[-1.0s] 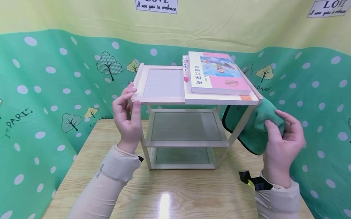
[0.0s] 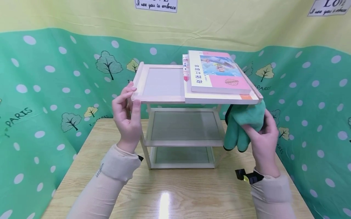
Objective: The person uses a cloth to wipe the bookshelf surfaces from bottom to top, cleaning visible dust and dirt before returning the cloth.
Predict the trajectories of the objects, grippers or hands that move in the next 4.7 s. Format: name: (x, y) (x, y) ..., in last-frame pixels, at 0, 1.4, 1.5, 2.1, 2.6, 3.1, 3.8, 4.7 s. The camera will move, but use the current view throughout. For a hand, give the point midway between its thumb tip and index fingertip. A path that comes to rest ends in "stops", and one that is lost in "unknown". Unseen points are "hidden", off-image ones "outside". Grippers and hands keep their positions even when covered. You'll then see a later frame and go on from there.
green cloth with black trim: (244, 122) (236, 124) (236, 124) (236, 124) (242, 116) (242, 116) (233, 128) (231, 134)
right hand: (249, 112) (243, 112) (241, 115) (238, 118) (249, 105) (250, 104) (237, 121) (234, 131)

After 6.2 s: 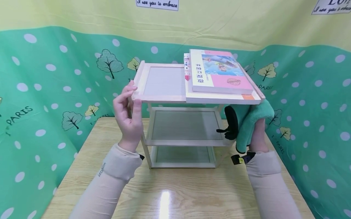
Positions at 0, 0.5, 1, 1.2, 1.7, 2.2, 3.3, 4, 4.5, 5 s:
green cloth with black trim: hidden (240, 128) (234, 133) (234, 135) (237, 146) (230, 150) (226, 139) (216, 138) (208, 137) (199, 137)

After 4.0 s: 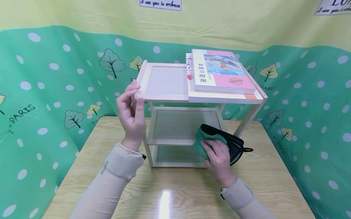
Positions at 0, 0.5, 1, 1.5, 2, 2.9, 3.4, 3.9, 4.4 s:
green cloth with black trim: (217, 137) (210, 136) (201, 136) (192, 135) (182, 133) (168, 133) (168, 133) stops
right hand: (205, 147) (197, 147) (189, 147) (178, 146) (167, 146) (150, 143) (151, 145) (153, 147) (156, 146)

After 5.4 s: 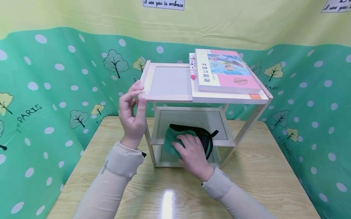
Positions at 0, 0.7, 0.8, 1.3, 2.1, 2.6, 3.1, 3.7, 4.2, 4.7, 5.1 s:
green cloth with black trim: (187, 133) (196, 134) (198, 134) (206, 134) (216, 135) (216, 140) (228, 147) (236, 156) (247, 158) (236, 156) (230, 151)
right hand: (176, 147) (184, 147) (186, 147) (195, 147) (208, 147) (213, 153) (225, 160) (240, 162) (254, 159) (241, 152) (235, 142)

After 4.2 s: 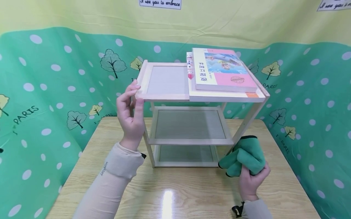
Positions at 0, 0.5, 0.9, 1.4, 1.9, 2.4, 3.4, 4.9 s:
green cloth with black trim: (245, 156) (234, 154) (228, 149) (227, 150) (220, 156) (220, 157) (222, 153) (220, 156)
right hand: (252, 158) (239, 151) (233, 141) (228, 140) (221, 150) (216, 151) (224, 142) (222, 144)

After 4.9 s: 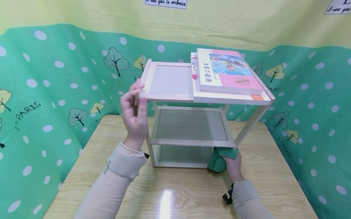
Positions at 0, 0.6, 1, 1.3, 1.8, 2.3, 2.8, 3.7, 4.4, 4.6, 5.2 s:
green cloth with black trim: (221, 158) (220, 160) (220, 161) (219, 162) (220, 163) (230, 157) (232, 153) (241, 142) (238, 144) (235, 149) (238, 155)
right hand: (223, 146) (220, 151) (221, 155) (222, 156) (225, 159) (236, 149) (239, 145) (245, 133) (245, 137) (242, 142) (246, 148)

